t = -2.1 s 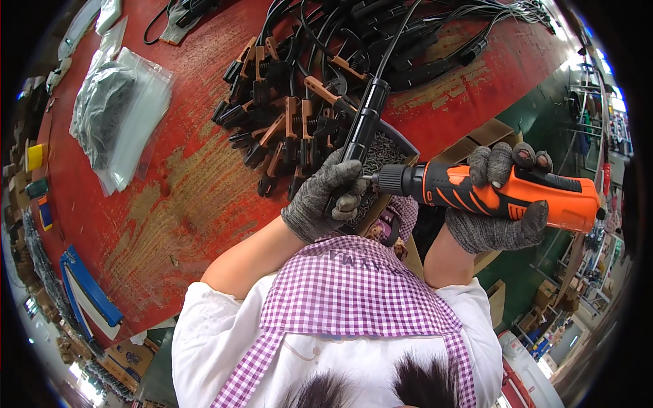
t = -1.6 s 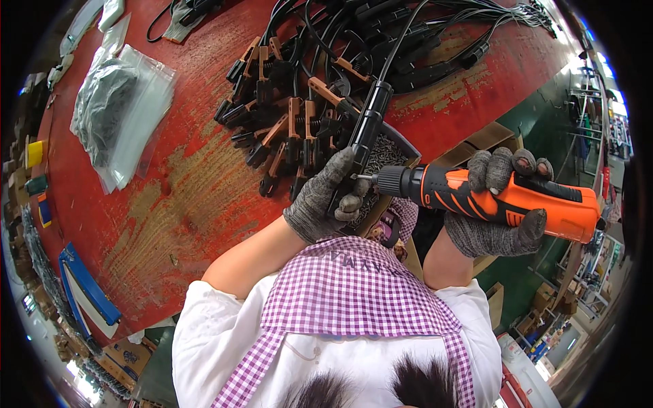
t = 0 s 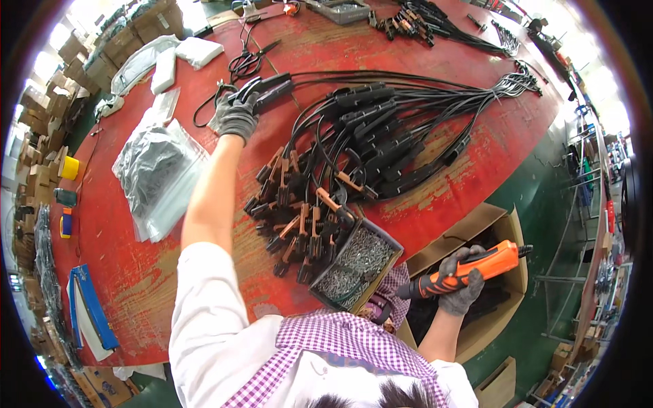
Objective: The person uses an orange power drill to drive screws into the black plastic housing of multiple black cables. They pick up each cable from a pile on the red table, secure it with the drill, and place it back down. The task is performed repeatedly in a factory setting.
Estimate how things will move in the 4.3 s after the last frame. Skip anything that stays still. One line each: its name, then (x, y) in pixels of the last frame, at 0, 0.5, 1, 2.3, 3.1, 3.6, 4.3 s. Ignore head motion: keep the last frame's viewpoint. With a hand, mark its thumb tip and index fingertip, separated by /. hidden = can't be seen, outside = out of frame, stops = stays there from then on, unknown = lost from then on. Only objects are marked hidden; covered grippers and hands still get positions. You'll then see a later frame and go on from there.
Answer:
orange power drill: (467, 271) (452, 262) (456, 274) (446, 258) (431, 257) (431, 262) (443, 254)
black cable with clamp handle: hidden (287, 167) (279, 136) (392, 226) (388, 214) (387, 232) (345, 210)
left hand: (250, 111)/(250, 94) (307, 150)/(291, 136) (295, 103)/(293, 104) (416, 135)/(413, 136) (383, 199)/(392, 202) (384, 241)/(398, 234) (322, 212)/(359, 219)
right hand: (475, 273)/(474, 249) (458, 265)/(455, 239) (459, 279)/(459, 251) (456, 259)/(438, 239) (447, 246)/(424, 232) (452, 250)/(428, 233) (435, 249)/(449, 230)

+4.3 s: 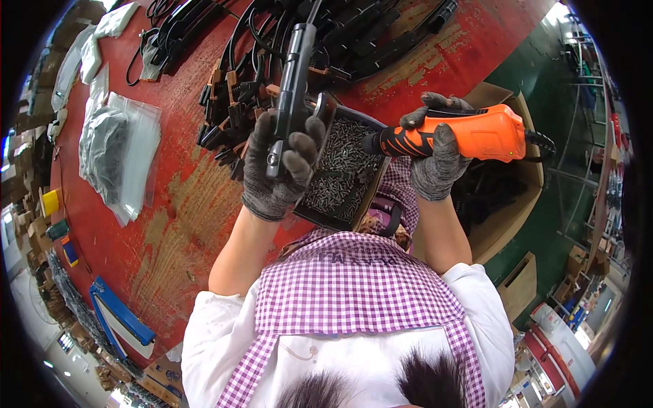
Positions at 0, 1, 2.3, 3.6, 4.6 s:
orange power drill: (452, 137) (443, 132) (493, 162) (492, 152) (476, 161)
black cable with clamp handle: (291, 102) (304, 96) (338, 113) stops
left hand: (261, 116)/(316, 108) (284, 114)/(322, 113) (322, 128)/(355, 134) (327, 130)/(352, 128) (337, 132)/(346, 124)
right hand: (440, 129)/(453, 101) (431, 127)/(443, 98) (565, 192)/(561, 119) (558, 177)/(547, 102) (460, 198)/(472, 108)

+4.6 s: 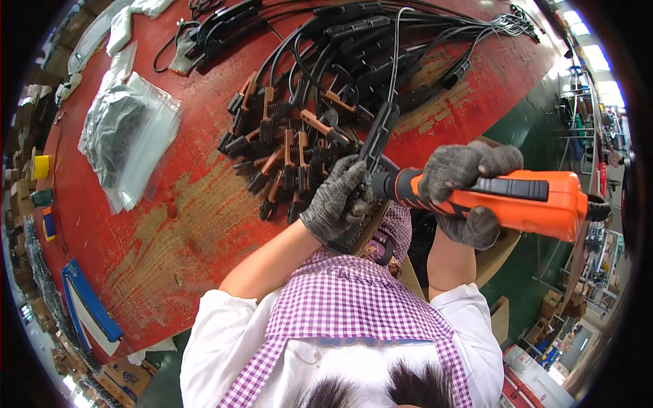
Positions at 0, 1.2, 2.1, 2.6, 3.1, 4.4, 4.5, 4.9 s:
orange power drill: (490, 198) (480, 194) (443, 197) (445, 172) (440, 193) (452, 187) (453, 187) (474, 204)
black cable with clamp handle: (372, 151) (231, 4) (231, 4) (231, 4) (231, 4) hidden hidden hidden
black cable with clamp handle: hidden (249, 111) (366, 174) (378, 142) (348, 156) (347, 170) stops
left hand: (361, 166)/(367, 160) (270, 74)/(265, 76) (397, 64)/(375, 62) (389, 136)/(390, 138) (337, 149)/(365, 158) (331, 187)/(343, 187) (332, 187)/(343, 187) (324, 181)/(345, 190)
right hand: (478, 220)/(490, 164) (492, 191)/(486, 164) (445, 215)/(426, 183) (449, 180)/(429, 157) (448, 191)/(429, 170) (439, 182)/(449, 159) (440, 183)/(450, 160) (497, 209)/(499, 171)

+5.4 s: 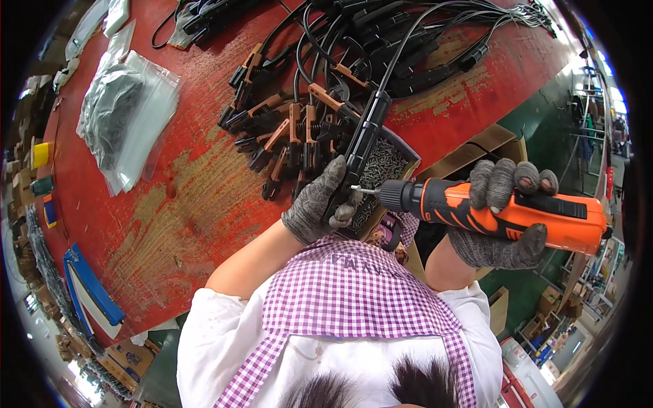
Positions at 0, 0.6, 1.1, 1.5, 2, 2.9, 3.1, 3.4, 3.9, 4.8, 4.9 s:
orange power drill: (495, 211) (486, 200) (485, 207) (480, 238) (482, 230) (505, 205) (510, 211) (493, 190) (461, 193) (478, 200) (478, 198)
black cable with clamp handle: (361, 149) (365, 147) (366, 148) (366, 150) (368, 149) outside outside stops
black cable with clamp handle: hidden hidden hidden hidden hidden hidden hidden (252, 82) (380, 121) (400, 163) (405, 167)
left hand: (338, 162)/(357, 172) (352, 172)/(360, 166) (345, 164)/(361, 171) (348, 162)/(360, 166) (354, 163)/(363, 171) outside outside (273, 56)/(263, 54) (403, 99)/(405, 96) (430, 47)/(428, 55) (437, 49)/(434, 62)
right hand: (540, 244)/(551, 180) (523, 228)/(527, 163) (519, 237)/(528, 172) (483, 286)/(512, 214) (467, 268)/(487, 208) (521, 206)/(519, 181) (524, 213)/(524, 189) (506, 190)/(502, 161) (461, 202)/(453, 167) (478, 217)/(463, 182) (476, 217)/(463, 182)

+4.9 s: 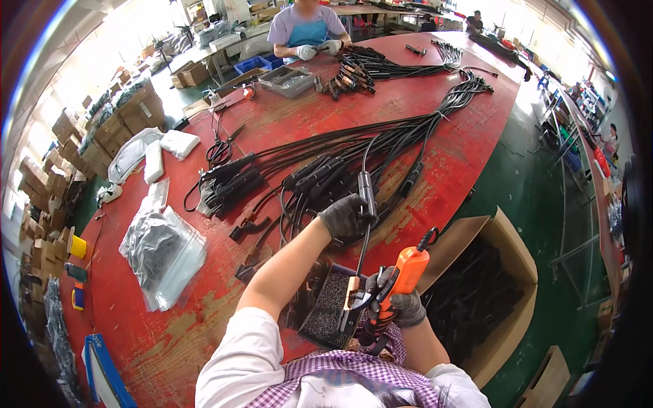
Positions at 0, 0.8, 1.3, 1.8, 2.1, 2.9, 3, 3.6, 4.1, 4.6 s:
orange power drill: (396, 289) (381, 290) (405, 286) (395, 280) (396, 283) (376, 287) (375, 286) (372, 286) (373, 289) (364, 288)
black cable with clamp handle: (352, 288) (329, 278) (303, 271) (315, 275) (315, 277) (320, 278) stops
left hand: (367, 193)/(369, 204) (327, 257)/(346, 269) (285, 281)/(304, 281) (305, 290)/(317, 287) (307, 292)/(316, 283) (311, 290)/(323, 288) stops
right hand: (396, 301)/(383, 283) (380, 287)/(374, 272) (399, 284)/(406, 263) (381, 280)/(392, 262) (395, 282)/(401, 259) (394, 293)/(397, 255) (393, 292)/(396, 254) (392, 294)/(391, 258) (394, 295)/(392, 259) (380, 303)/(378, 268)

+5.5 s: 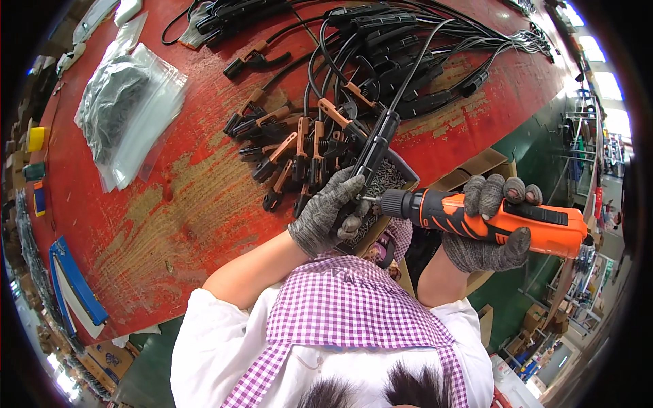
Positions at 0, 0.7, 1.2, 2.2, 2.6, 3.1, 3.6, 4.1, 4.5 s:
orange power drill: (486, 218) (487, 228) (479, 239) (496, 227) (486, 220) (439, 203) (470, 217) (464, 195) (483, 220)
black cable with clamp handle: (370, 161) (373, 163) (375, 166) outside outside stops
black cable with clamp handle: hidden hidden hidden hidden (298, 88) (376, 170) (401, 190) (407, 175) (351, 148)
left hand: (356, 177)/(362, 172) (355, 176)/(364, 173) (361, 179)/(365, 174) outside (334, 55)/(323, 54) (390, 102)/(399, 116) (400, 76)/(406, 93) (405, 154)/(410, 167) (333, 145)/(368, 147)
right hand: (526, 241)/(533, 190) (505, 237)/(524, 190) (482, 258)/(510, 210) (505, 231)/(509, 203) (497, 222)/(498, 192) (441, 206)/(428, 181) (472, 231)/(456, 198) (464, 204)/(449, 174) (498, 222)/(495, 190)

